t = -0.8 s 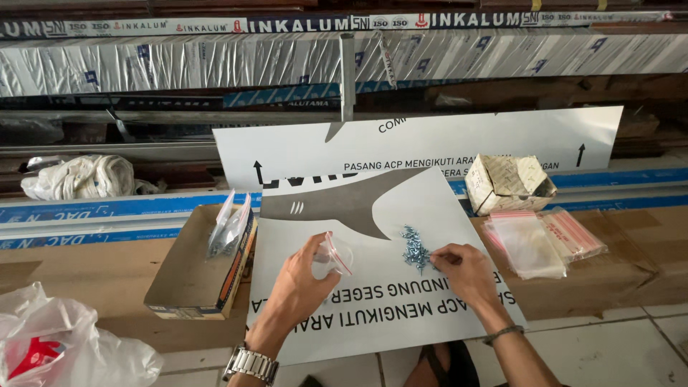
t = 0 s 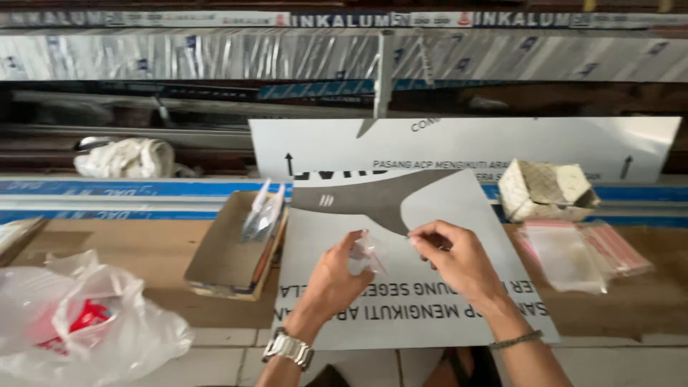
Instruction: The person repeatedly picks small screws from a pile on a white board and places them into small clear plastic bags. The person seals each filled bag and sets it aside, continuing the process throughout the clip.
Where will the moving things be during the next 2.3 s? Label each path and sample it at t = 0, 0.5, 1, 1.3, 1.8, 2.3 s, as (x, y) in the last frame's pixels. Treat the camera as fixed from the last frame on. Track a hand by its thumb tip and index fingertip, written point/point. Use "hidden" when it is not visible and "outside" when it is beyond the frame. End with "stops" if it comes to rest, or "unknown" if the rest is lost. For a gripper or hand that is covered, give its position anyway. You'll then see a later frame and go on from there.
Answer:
small metal screw: hidden hidden hidden (462, 268) (411, 234) (377, 247)
right hand: (415, 240)/(409, 242) (423, 243)/(419, 238) (473, 277)/(473, 268) (470, 277)/(467, 267) (415, 239)/(415, 236) (382, 251)/(377, 248)

